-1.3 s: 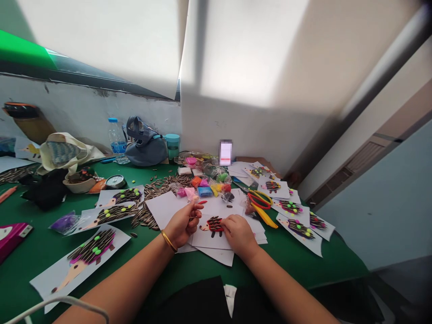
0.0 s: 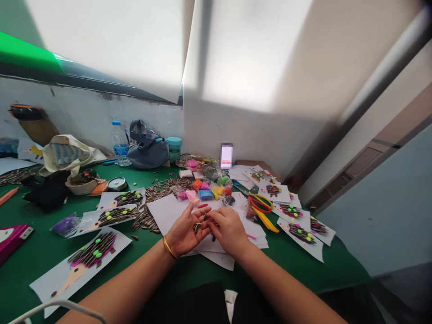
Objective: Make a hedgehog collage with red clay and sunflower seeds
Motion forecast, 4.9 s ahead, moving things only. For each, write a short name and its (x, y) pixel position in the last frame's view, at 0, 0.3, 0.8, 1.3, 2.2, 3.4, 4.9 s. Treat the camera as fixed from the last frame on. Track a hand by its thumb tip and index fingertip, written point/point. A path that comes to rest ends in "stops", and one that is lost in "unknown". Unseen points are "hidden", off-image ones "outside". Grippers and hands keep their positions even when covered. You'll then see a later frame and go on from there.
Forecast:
left hand: (196, 202)/(210, 207) (200, 203)/(216, 213) (218, 220)/(212, 225) (209, 213)/(208, 217) (209, 213)/(207, 217) (199, 202)/(212, 209) (198, 204)/(202, 210)
right hand: (211, 222)/(208, 218) (210, 221)/(205, 218) (218, 224)/(213, 225) (233, 227)/(232, 229) (226, 229)/(224, 232) (211, 220)/(206, 219) (227, 221)/(221, 221)

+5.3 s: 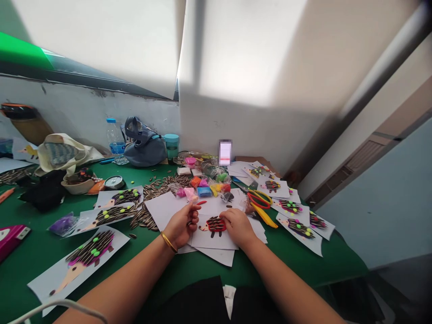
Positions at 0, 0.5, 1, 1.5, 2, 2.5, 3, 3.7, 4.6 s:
handful of sunflower seeds: (190, 222) (199, 226) (190, 220) (189, 220) (189, 220) (194, 221) (203, 222) hidden hidden
right hand: (226, 217)/(219, 217) (204, 227)/(199, 222) (230, 212)/(226, 210) (228, 220)/(224, 221) (225, 221)/(222, 222) (224, 218)/(219, 219) (211, 220)/(207, 222) (229, 222)/(224, 223) (225, 224)/(220, 224)

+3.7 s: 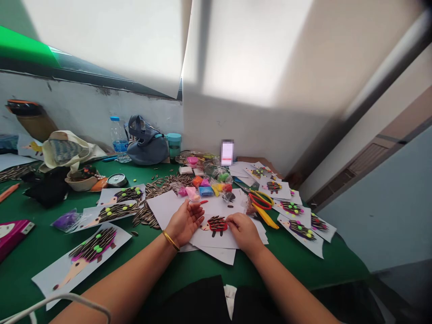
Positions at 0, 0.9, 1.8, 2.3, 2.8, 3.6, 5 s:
left hand: (189, 200)/(199, 204) (190, 201)/(199, 204) (211, 245)/(216, 213) (211, 245)/(215, 213) unknown
right hand: (230, 222)/(225, 222) (227, 223)/(222, 223) (232, 209)/(229, 209) (232, 224)/(229, 226) (231, 225)/(226, 226) (229, 225)/(223, 225) (233, 220)/(228, 219)

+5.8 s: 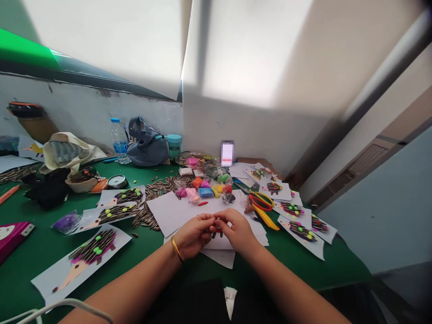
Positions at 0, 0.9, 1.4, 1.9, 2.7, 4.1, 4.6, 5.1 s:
small bunch of sunflower seeds: (212, 226) (197, 218) (195, 215) hidden hidden hidden hidden (212, 221)
left hand: (217, 220)/(216, 220) (204, 206)/(202, 208) (201, 204)/(200, 205) (202, 199)/(202, 205) (200, 218)/(204, 215) (198, 217)/(202, 213) (200, 211)/(204, 210) (215, 220)/(218, 215)
right hand: (219, 221)/(214, 218) (234, 213)/(232, 217) (236, 218)/(233, 220) (235, 219)/(230, 217) (236, 221)/(232, 223) (230, 221)/(227, 225) (232, 220)/(227, 221) (221, 224)/(217, 224)

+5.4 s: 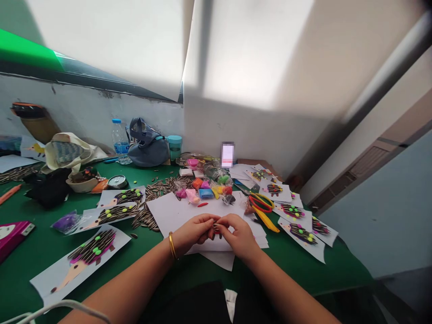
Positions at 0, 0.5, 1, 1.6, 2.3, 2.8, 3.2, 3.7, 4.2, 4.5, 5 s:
left hand: (217, 220)/(221, 221) (205, 209)/(207, 212) stops
right hand: (220, 224)/(218, 227) (234, 226)/(230, 226) (234, 228)/(230, 228) (237, 220)/(235, 222) (237, 227)/(233, 226) (234, 225)/(231, 224) (233, 225)/(231, 228) (231, 225)/(229, 229) (230, 224)/(228, 227) (232, 223)/(228, 225) (220, 229)/(216, 227)

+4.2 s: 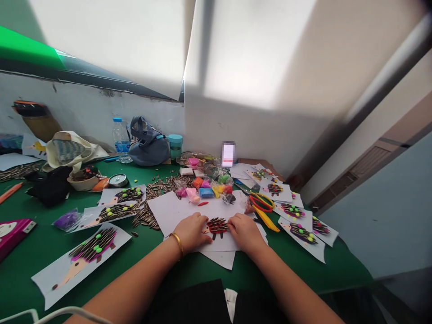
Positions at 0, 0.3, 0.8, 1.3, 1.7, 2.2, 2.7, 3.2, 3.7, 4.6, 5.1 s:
left hand: (211, 241)/(209, 224) (208, 223)/(209, 215) (222, 228)/(223, 212) (206, 216)/(209, 212) (212, 240)/(209, 219) (212, 243)/(208, 223) (212, 244)/(208, 224) (212, 243)/(209, 224) (212, 243)/(208, 223) (202, 212)/(203, 216) (199, 211)/(202, 211)
right hand: (230, 224)/(228, 227) (233, 223)/(229, 224) (220, 228)/(216, 226) (234, 230)/(231, 232) (232, 230)/(229, 232) (231, 228)/(229, 231) (229, 226)/(228, 230) (229, 228)/(228, 229) (237, 217)/(233, 214) (241, 216)/(238, 217) (238, 216)/(235, 214)

